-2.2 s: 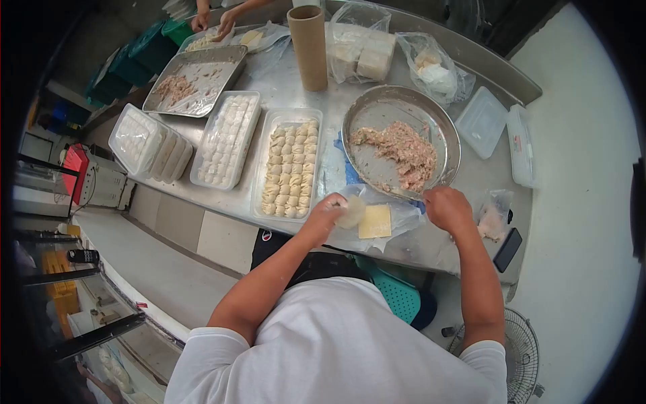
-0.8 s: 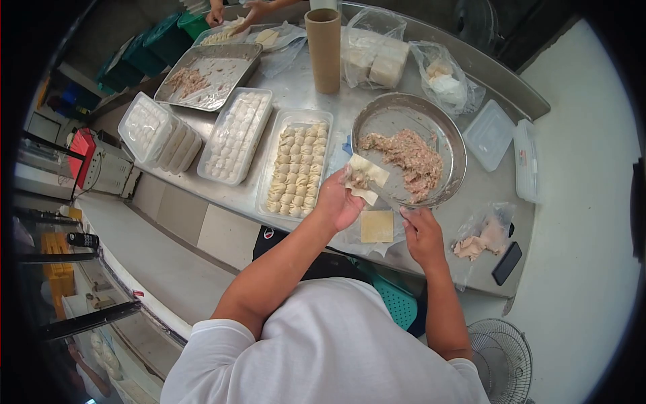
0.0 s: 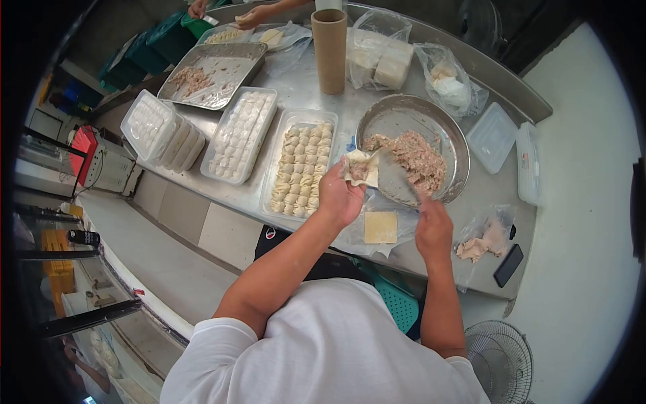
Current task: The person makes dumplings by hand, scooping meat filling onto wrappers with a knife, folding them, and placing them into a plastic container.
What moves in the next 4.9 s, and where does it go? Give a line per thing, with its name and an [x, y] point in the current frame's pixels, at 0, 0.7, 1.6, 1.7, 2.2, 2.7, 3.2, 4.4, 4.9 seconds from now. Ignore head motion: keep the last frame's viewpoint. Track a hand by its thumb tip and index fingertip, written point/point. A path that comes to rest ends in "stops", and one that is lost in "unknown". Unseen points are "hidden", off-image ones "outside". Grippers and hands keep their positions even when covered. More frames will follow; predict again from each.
metal knife: [404, 179] [394, 201] [404, 183] [410, 180] [401, 185] [418, 197] [395, 166] [408, 209] [399, 205]
yellow dumpling wrapper: [361, 169] [360, 172] [371, 192] [368, 197] [306, 120] [317, 124] stops
left hand: [342, 154]/[357, 150] [340, 157]/[361, 154] [379, 189]/[382, 183] [376, 194]/[378, 180] [307, 122]/[311, 112] [306, 128]/[316, 118] [380, 237]/[387, 230] [384, 231]/[385, 225] [384, 230]/[385, 223]
right hand: [424, 208]/[420, 193] [416, 217]/[413, 204] [376, 198]/[373, 196] [379, 193]/[376, 190] [380, 213]/[382, 211] [419, 218]/[421, 207] [404, 175]/[397, 166] [405, 227]/[407, 218] [393, 227]/[400, 215]

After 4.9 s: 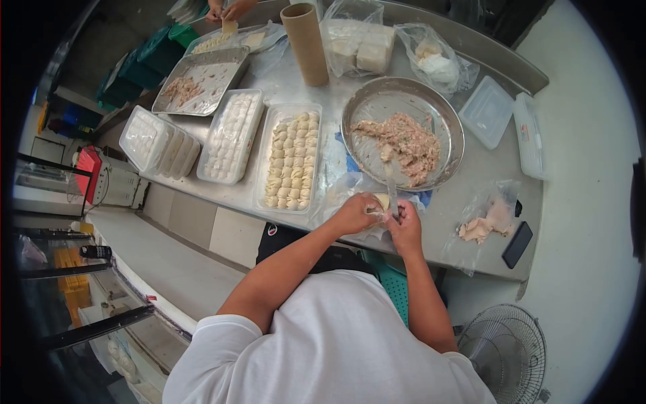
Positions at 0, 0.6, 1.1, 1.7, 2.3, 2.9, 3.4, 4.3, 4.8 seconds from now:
metal knife: [392, 189] [372, 191] [361, 187] [391, 189] [367, 153] [390, 178] [382, 141] [407, 183] [385, 194]
yellow dumpling wrapper: [378, 206] [345, 171] [332, 166] [330, 168] [338, 183] [294, 116] stops
yellow dumpling wrapper: hidden [368, 211] [368, 211] [368, 211] [368, 211] [368, 211] [380, 209] [343, 161] [350, 166]
left hand: [378, 215]/[380, 209] [326, 149]/[346, 149] [320, 146]/[337, 145] [339, 171]/[334, 165] [335, 186]/[341, 174] [284, 116]/[294, 109] [374, 221]/[383, 211] [335, 149]/[344, 144] [342, 151]/[354, 145]
right hand: [387, 211]/[394, 199] [391, 208]/[390, 197] [387, 206]/[381, 193] [404, 207]/[403, 200] [354, 175]/[353, 176] [376, 207]/[379, 200] [403, 156]/[399, 146] [421, 197]/[420, 189] [413, 219]/[411, 205]

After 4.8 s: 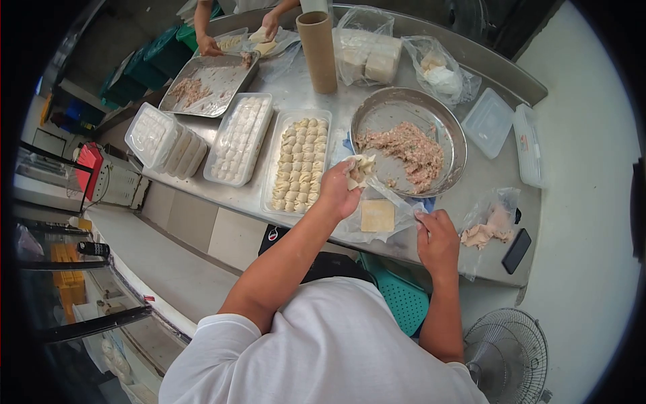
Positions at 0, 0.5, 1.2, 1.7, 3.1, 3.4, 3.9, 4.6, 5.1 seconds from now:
metal knife: [394, 198] [390, 196] [373, 193] [402, 182] [400, 186] [419, 194] [421, 203] [400, 196] [437, 192]
yellow dumpling wrapper: [360, 171] [352, 177] [342, 178] [338, 178] [293, 122] stops
left hand: [353, 156]/[364, 151] [349, 171]/[356, 155] [352, 185]/[347, 160] [350, 184]/[350, 166] [284, 125]/[294, 116] [282, 122]/[292, 112] [283, 122]/[293, 114] [368, 228]/[376, 217] [371, 213]/[373, 206]
right hand: [420, 223]/[418, 209] [415, 214]/[412, 201] [399, 212]/[395, 200] [413, 205]/[414, 201] [383, 217]/[385, 214] [400, 223]/[401, 221] [403, 228]/[407, 225] [394, 223]/[391, 217] [460, 194]/[457, 194]

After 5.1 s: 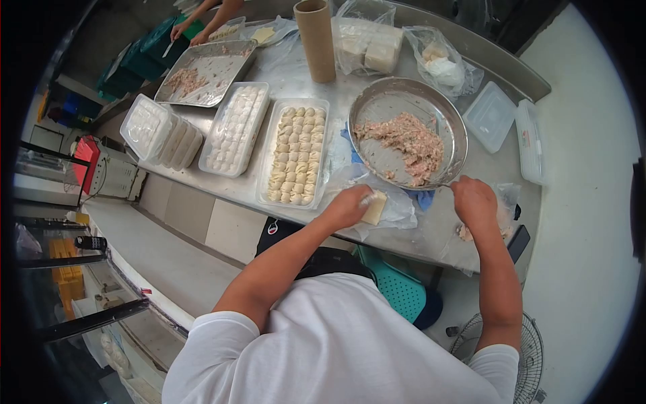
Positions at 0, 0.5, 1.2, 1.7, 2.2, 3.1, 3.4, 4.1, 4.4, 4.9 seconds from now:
metal knife: [436, 186] [408, 178] [394, 176] [385, 184] [395, 200] [419, 194] [441, 175] [457, 191] stops
yellow dumpling wrapper: [371, 203] [340, 183] [353, 171] [362, 166] [369, 185] [366, 201] [366, 202] hidden hidden hidden
clear plastic sheet: [500, 207] [500, 207] [500, 207] [500, 207] [500, 207] [500, 207] [500, 207] [509, 219] [454, 155] [294, 111]
left hand: [369, 206]/[370, 198] [331, 170]/[339, 166] [341, 153]/[358, 149] [349, 152]/[365, 152] [370, 183]/[376, 175] [368, 205]/[371, 195] [361, 203]/[370, 195] [457, 236]/[479, 224] [408, 190]/[420, 179] [271, 134]/[272, 105]
right hand: [460, 189]/[457, 188] [430, 185]/[428, 183] [416, 190]/[410, 179] [411, 203]/[404, 191] [430, 220]/[424, 208] [430, 212]/[433, 204] [460, 189]/[459, 184] [533, 208]/[532, 206] [491, 131]/[496, 127] [301, 130]/[312, 106]

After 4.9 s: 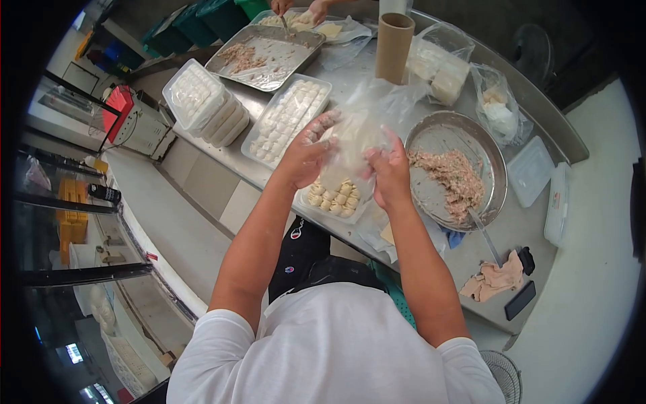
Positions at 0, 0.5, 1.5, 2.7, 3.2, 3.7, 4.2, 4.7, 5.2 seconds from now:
metal knife: [486, 237] [486, 237] [486, 237] [486, 237] [486, 237] [483, 227] [462, 225] [460, 225] [455, 218]
yellow dumpling wrapper: hidden [404, 221] [404, 221] [378, 205] [340, 210] stops
yellow dumpling wrapper: [389, 233] [389, 233] [389, 233] [389, 233] [389, 233] [389, 233] [408, 230] [408, 230] [403, 215]
clear plastic sheet: [363, 126] [341, 151] [348, 169] stops
left hand: [338, 144]/[343, 114] [336, 165]/[342, 143] [368, 146]/[381, 131] [368, 210]/[375, 199] [337, 214]/[344, 205] [388, 233]/[401, 224] [399, 244]/[407, 239] [399, 243]/[408, 237] [393, 200]/[399, 201]
right hand: [367, 148]/[380, 125] [343, 178]/[354, 157] [341, 225]/[349, 207] [419, 267]/[420, 264] [468, 249]/[473, 243] [499, 243]/[499, 238] [485, 237]/[481, 233] [485, 233]/[479, 229] [469, 235]/[467, 227]

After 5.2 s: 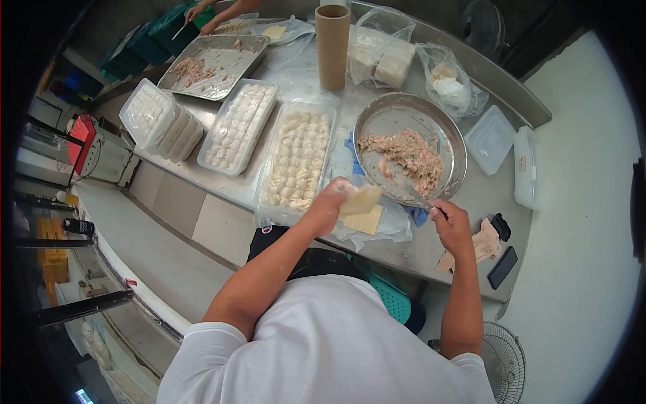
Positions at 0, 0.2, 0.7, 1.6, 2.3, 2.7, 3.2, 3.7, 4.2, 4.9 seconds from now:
metal knife: [416, 195] [413, 195] [396, 209] [407, 173] [382, 202] [391, 208] [415, 195] [359, 184] [375, 185] [385, 178]
yellow dumpling wrapper: [360, 200] [370, 214] [353, 191] [338, 187] [348, 183] [355, 182] [355, 194] [318, 210] [290, 202] [293, 204]
left hand: [348, 186]/[354, 186] [364, 198]/[364, 199] [342, 177]/[357, 175] [327, 172]/[339, 169] [337, 166]/[353, 166] [358, 192]/[357, 177] [367, 193]/[363, 198] [320, 215]/[329, 201] [288, 209]/[299, 195] [359, 233]/[360, 232]
right hand: [432, 208]/[429, 201] [424, 214]/[422, 209] [412, 229]/[410, 221] [425, 191]/[423, 188] [411, 218]/[405, 209] [419, 226]/[414, 214] [385, 227]/[390, 228] [341, 212]/[340, 209] [376, 219]/[375, 217] [412, 188]/[406, 182]

